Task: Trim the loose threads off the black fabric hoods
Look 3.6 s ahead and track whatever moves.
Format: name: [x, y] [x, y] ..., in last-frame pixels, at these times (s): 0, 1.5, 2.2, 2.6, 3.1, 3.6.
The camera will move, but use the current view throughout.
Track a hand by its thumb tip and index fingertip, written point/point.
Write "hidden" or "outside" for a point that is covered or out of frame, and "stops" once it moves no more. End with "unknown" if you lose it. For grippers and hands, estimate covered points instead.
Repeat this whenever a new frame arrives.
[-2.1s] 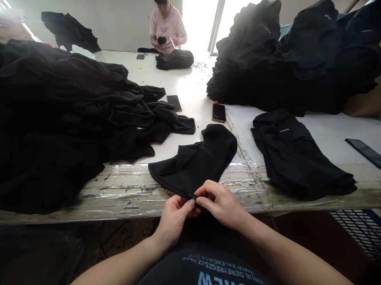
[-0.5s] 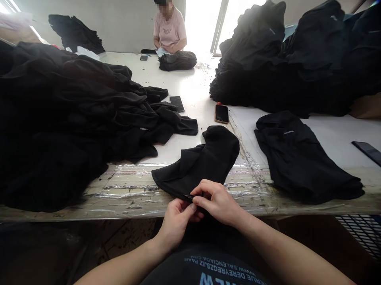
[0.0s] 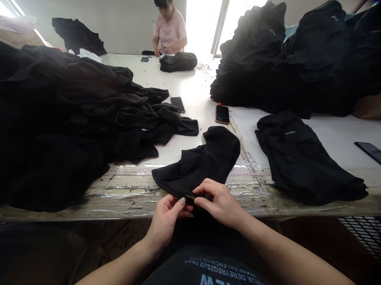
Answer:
black thread snips: [193, 196] [187, 198] [186, 197] [185, 197] [184, 195] [172, 166]
right hand: [197, 199]/[193, 197] [190, 201]/[187, 199] [191, 198]/[187, 198] [189, 199]/[185, 199] [189, 195]/[187, 198] [168, 190]/[167, 179]

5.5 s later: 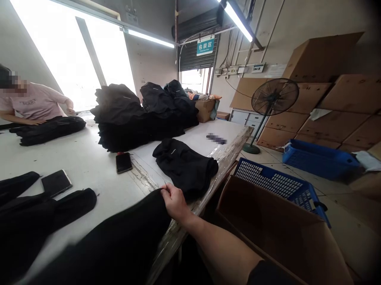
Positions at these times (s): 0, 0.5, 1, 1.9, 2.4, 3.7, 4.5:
black thread snips: [166, 186] [156, 195] [158, 205] [162, 224] [157, 220] [152, 239] [155, 240]
black fabric hood: [122, 241] [109, 250] [93, 261] outside stops
small stack of black fabric hoods: [185, 166] [185, 166] [177, 173] [165, 192] [164, 192] [159, 195] [159, 194]
right hand: [159, 191]/[157, 195] [155, 197]/[152, 200] [163, 204]/[159, 199] [161, 229]/[161, 232] [150, 228]/[147, 231] [152, 243]/[149, 241] [155, 242]/[153, 244]

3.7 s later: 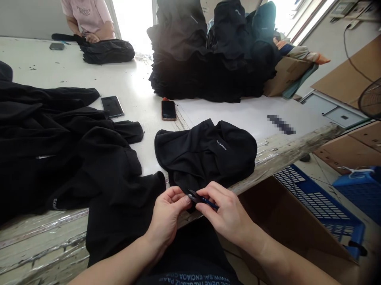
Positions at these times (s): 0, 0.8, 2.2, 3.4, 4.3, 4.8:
black thread snips: [201, 199] [202, 200] [203, 201] [223, 163] [221, 169] [198, 188]
left hand: [193, 197]/[189, 193] [195, 199]/[190, 199] [197, 201]/[197, 202] [196, 196]/[194, 199] [188, 178]/[188, 181] [195, 185]/[194, 186]
right hand: [200, 203]/[197, 199] [202, 202]/[200, 203] [203, 205]/[200, 204] [214, 164]/[219, 157] [214, 171]/[214, 164] [197, 192]/[194, 187]

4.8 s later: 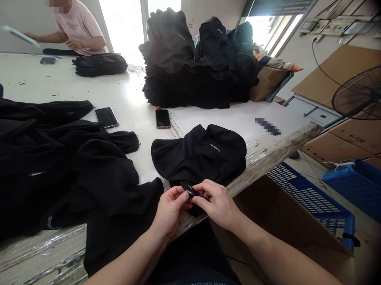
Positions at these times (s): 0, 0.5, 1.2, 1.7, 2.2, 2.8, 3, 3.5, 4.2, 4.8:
black thread snips: [195, 192] [196, 191] [194, 189] [192, 188] [197, 178] [212, 153] [216, 145] [236, 134] [173, 179] [180, 180]
black fabric hood: [118, 199] [118, 199] [118, 199] [118, 199] [118, 199] [118, 199] [118, 199] [118, 199] [115, 226] [121, 223]
small stack of black fabric hoods: [200, 159] [200, 159] [199, 158] [199, 158] [199, 158] [200, 165] [201, 161] [225, 149] stops
left hand: [193, 190]/[191, 191] [193, 190]/[192, 192] [193, 190]/[191, 191] [192, 190]/[192, 191] [192, 190]/[189, 186] [176, 185]/[172, 170] [198, 190]/[208, 179] [175, 266]/[190, 255] [78, 241]/[86, 242] [88, 236]/[94, 236]
right hand: [195, 197]/[192, 192] [195, 196]/[192, 192] [194, 195]/[191, 192] [194, 190]/[190, 189] [189, 186]/[189, 185] [211, 161]/[205, 161] [220, 146]/[216, 141] [234, 129]/[229, 129] [165, 184]/[172, 190] [170, 187]/[173, 187]

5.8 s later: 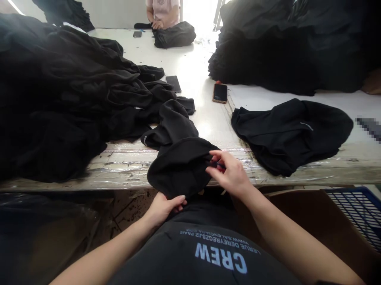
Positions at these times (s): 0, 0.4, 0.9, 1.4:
black thread snips: [217, 165] [192, 189] [189, 191] [192, 188]
right hand: [211, 167]/[211, 155] [194, 194]/[188, 186] [191, 193]/[186, 190] [193, 187]/[189, 186]

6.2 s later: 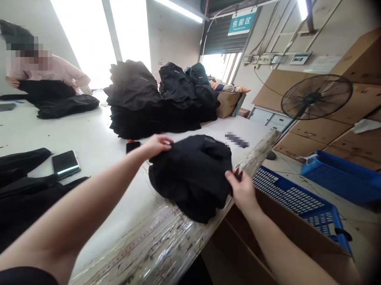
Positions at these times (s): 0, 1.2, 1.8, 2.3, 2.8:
black thread snips: [239, 175] [248, 169] [242, 175] hidden hidden
black fabric hood: [193, 173] [200, 175] [199, 176] [197, 171] [186, 161]
left hand: [172, 149]/[173, 145] [180, 177]/[176, 184] [175, 191]/[173, 193] [162, 209]/[163, 206] outside
right hand: [226, 172]/[228, 178] [237, 171]/[241, 174] [240, 180]/[244, 181] [206, 173]/[201, 168] [172, 202]/[163, 192]

